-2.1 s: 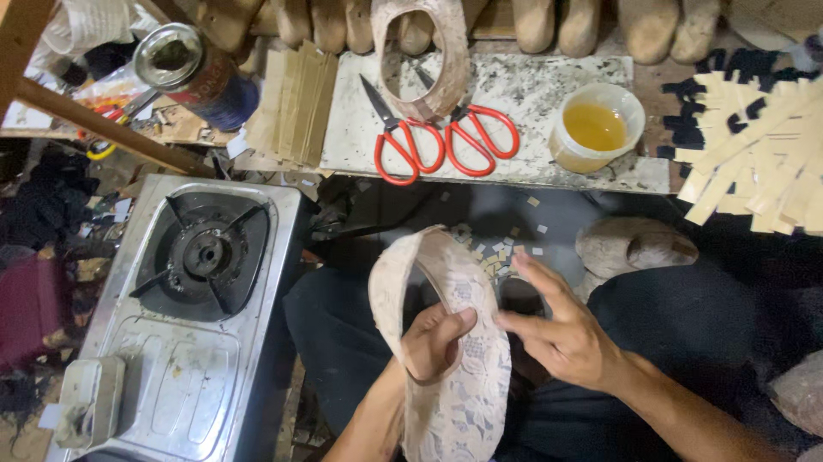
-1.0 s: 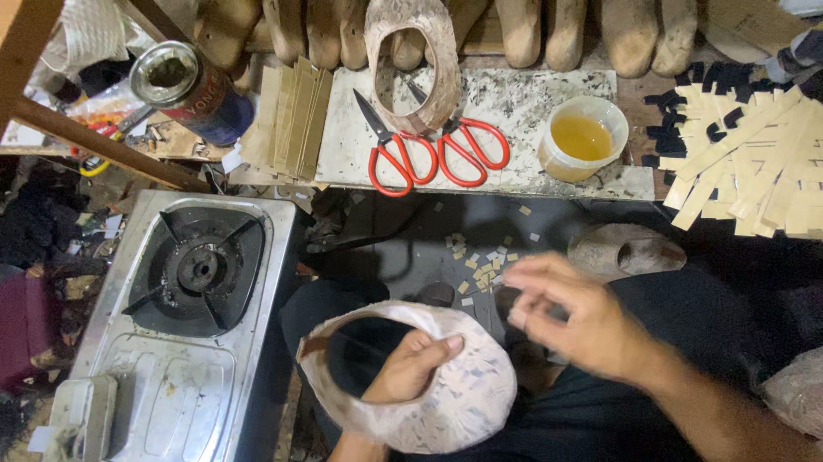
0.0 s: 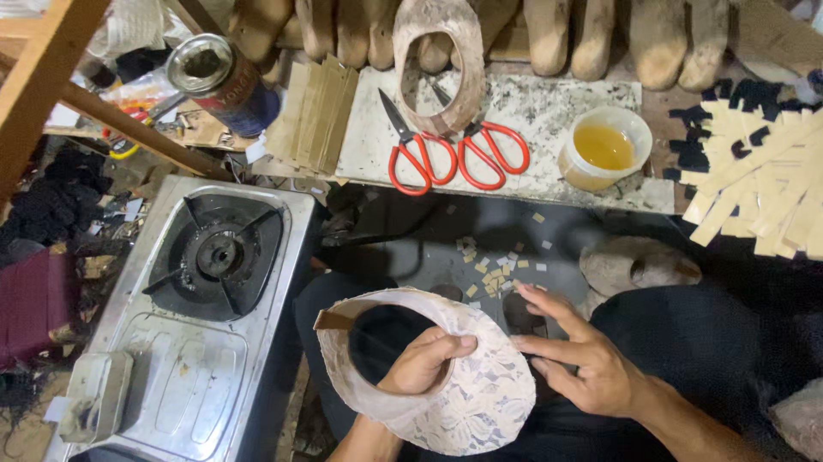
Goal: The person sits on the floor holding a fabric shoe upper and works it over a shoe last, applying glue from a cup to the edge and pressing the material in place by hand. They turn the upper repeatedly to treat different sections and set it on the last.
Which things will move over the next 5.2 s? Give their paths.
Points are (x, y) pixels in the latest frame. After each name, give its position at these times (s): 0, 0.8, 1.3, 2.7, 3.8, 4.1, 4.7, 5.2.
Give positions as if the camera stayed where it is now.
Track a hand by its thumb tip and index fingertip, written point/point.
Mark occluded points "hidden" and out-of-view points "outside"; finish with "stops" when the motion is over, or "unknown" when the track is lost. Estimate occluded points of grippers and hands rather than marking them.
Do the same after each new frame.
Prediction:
beige lace shoe upper: (435, 372) (411, 374) (413, 373) (413, 369) (431, 391) (429, 386) (440, 362) (427, 356)
left hand: (465, 341)/(489, 343) (450, 333)/(473, 337) (460, 345)/(482, 334) (427, 322)/(437, 298) (461, 349)/(478, 314) (454, 334)/(469, 306) (444, 312)/(452, 312) (428, 311)/(438, 301)
right hand: (537, 364)/(511, 343) (536, 361)/(516, 347) (527, 350)/(506, 328) (584, 174)/(607, 150) (535, 331)/(511, 318) (530, 337)/(508, 324) (505, 303)/(504, 252) (567, 181)/(594, 142)

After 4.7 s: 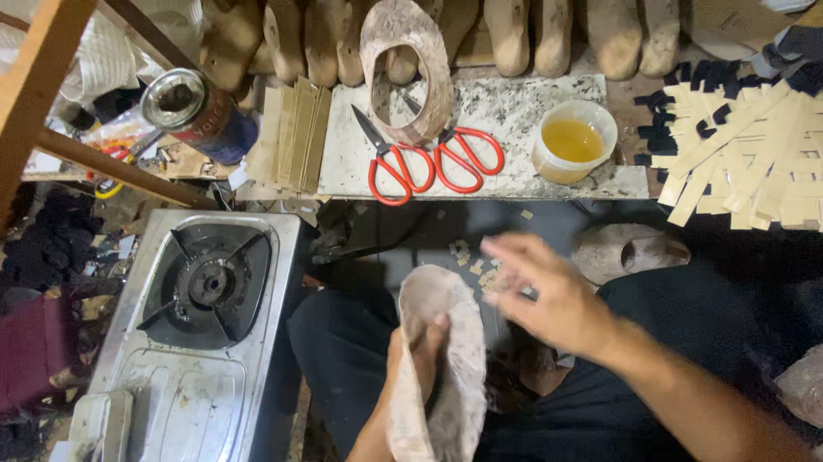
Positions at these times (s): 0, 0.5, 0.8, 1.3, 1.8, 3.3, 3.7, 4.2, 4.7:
beige lace shoe upper: (440, 366) (426, 361) (440, 360) (457, 371) (445, 359) (462, 360) (458, 359) (442, 316) (440, 295)
left hand: (439, 315)/(447, 315) (423, 316)/(432, 306) (438, 314)/(445, 302) (462, 338)/(469, 310) (443, 308)/(450, 296) (475, 328)/(493, 349) (465, 316)/(482, 316) (482, 301)/(493, 305) (466, 292)/(484, 290)
right hand: (497, 301)/(490, 250) (544, 175)/(566, 134) (535, 263)/(534, 248) (509, 322)/(485, 303) (514, 331)/(492, 327) (519, 331)/(498, 308) (530, 341)/(504, 334) (513, 312)/(511, 263) (575, 177)/(595, 158)

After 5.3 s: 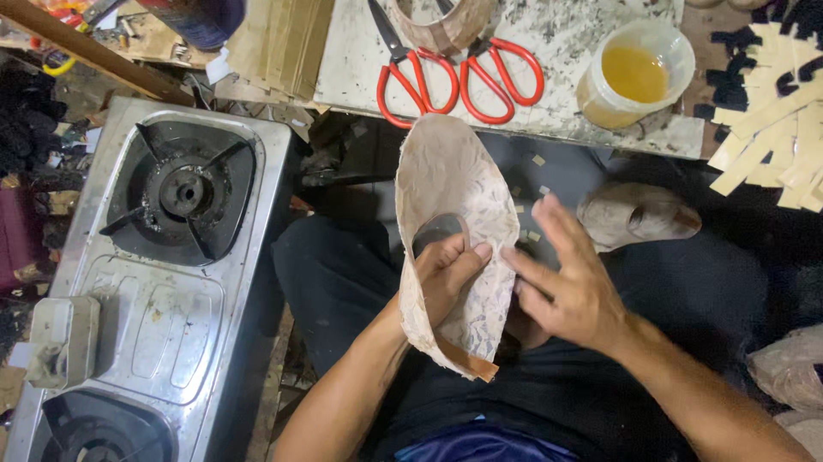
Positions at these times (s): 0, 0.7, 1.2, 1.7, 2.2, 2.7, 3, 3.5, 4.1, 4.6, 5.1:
beige lace shoe upper: (457, 241) (449, 229) (406, 277) (426, 258) (473, 271) (454, 267) (470, 262) (483, 277) (451, 260) (385, 259) (542, 219)
left hand: (487, 250)/(507, 254) (471, 231)/(482, 233) (454, 263)/(464, 272) (450, 250)/(463, 256) (472, 258)/(489, 260) (476, 262)/(499, 262) (478, 257)/(498, 252) (487, 272)/(503, 267) (481, 260)/(501, 257) (459, 243)/(477, 236) (455, 256)/(460, 252)
right hand: (522, 283)/(502, 254) (511, 305)/(520, 247) (594, 139)/(622, 106) (611, 140)/(629, 149) (535, 287)/(509, 267) (526, 306)/(501, 299) (530, 308)/(501, 315) (546, 273)/(525, 273) (528, 310)/(505, 313) (494, 336)/(524, 267) (636, 312)/(747, 258)

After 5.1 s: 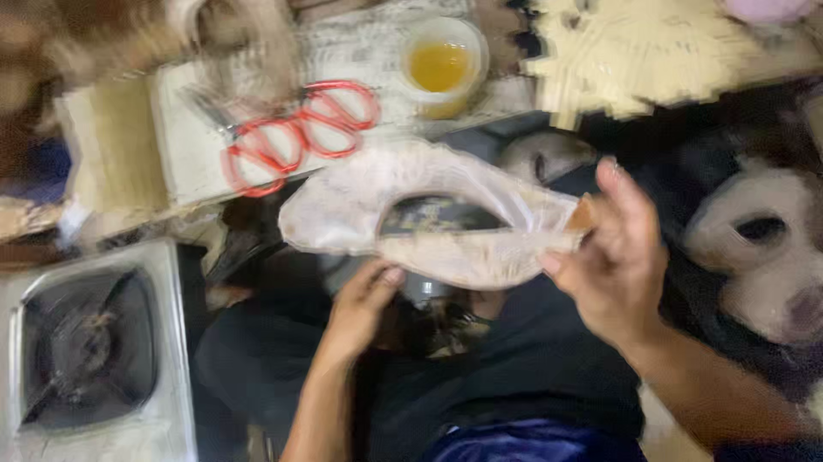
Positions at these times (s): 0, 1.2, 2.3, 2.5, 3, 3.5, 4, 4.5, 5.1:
beige lace shoe upper: (431, 216) (627, 353) (624, 344) (623, 345) (646, 335) hidden hidden hidden hidden
beige lace shoe upper: (242, 51) (242, 51) (242, 51) (242, 51) (242, 51) (234, 27) (325, 284) (338, 377) (326, 402)
left hand: (395, 277)/(400, 270) (369, 290)/(374, 284) (377, 298)/(381, 290) (375, 300)/(382, 289) (381, 256)/(385, 247) (258, 86)/(275, 110) (368, 258)/(350, 263) (354, 323)/(360, 311) (378, 294)/(394, 292)
right hand: (548, 259)/(606, 171) (666, 331)/(676, 364) (601, 335)/(623, 319) (605, 330)/(626, 322) (665, 294)/(688, 253) (617, 251)/(632, 207) (549, 227)/(543, 173) (461, 118)/(463, 62) (468, 112)/(493, 96)

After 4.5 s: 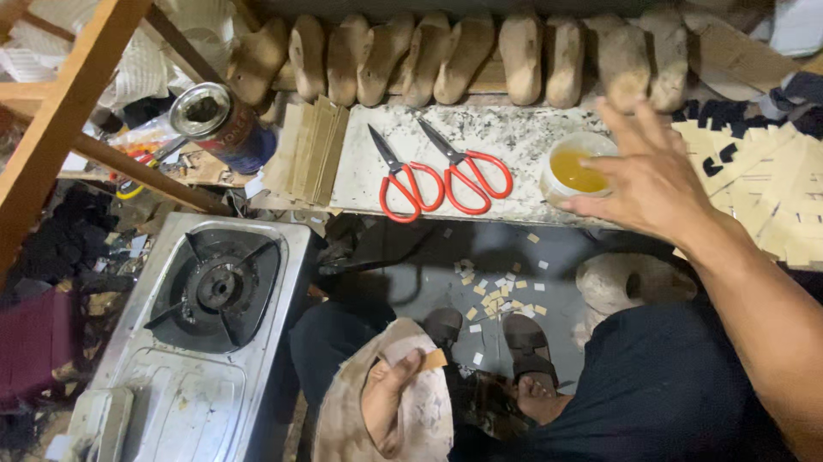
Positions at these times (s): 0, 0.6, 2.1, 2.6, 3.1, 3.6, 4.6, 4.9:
beige lace shoe upper: (388, 398) (379, 414) (479, 397) (495, 382) (412, 397) (447, 392) (451, 395) (443, 382)
left hand: (411, 356)/(417, 348) (446, 339)/(459, 343) (481, 338)/(493, 329) (461, 322)/(475, 311) (421, 320)/(436, 308) (450, 316)/(464, 299) (462, 323)/(476, 301) (447, 314)/(448, 283)
right hand: (572, 215)/(589, 170) (581, 212)/(608, 206) (538, 344)/(515, 339) (532, 344)/(515, 339) (547, 206)/(569, 160) (532, 328)/(522, 302) (521, 354)/(489, 343) (514, 354)/(497, 336)

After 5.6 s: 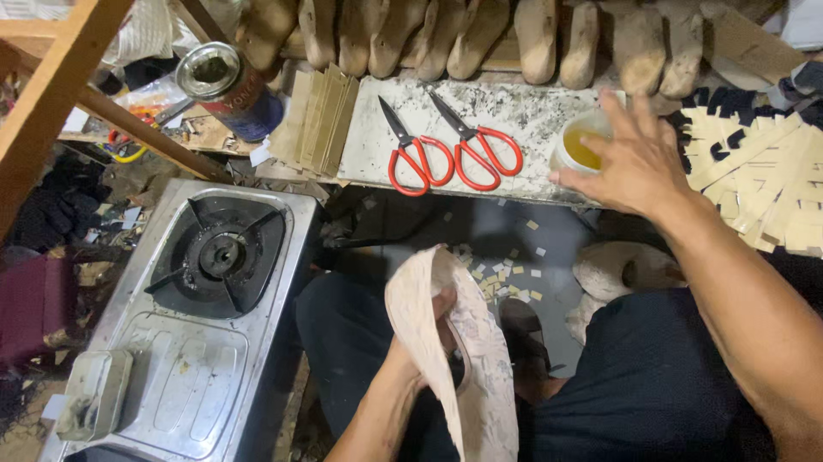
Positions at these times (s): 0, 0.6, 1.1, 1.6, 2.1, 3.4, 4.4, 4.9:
beige lace shoe upper: (457, 353) (455, 360) (447, 361) (458, 342) (422, 350) (441, 331) (415, 342) (415, 345)
left hand: (449, 293)/(455, 276) (462, 293)/(469, 279) (458, 294)/(466, 281) (465, 291)/(479, 285) (444, 320)/(460, 321) (465, 306)/(485, 305) (451, 321)/(468, 328) (447, 321)/(464, 328)
right hand: (548, 178)/(577, 142) (521, 332)/(501, 306) (527, 328)/(498, 317) (497, 328)/(489, 284) (562, 187)/(585, 144) (530, 334)/(504, 325) (560, 202)/(573, 170) (595, 192)/(613, 195)

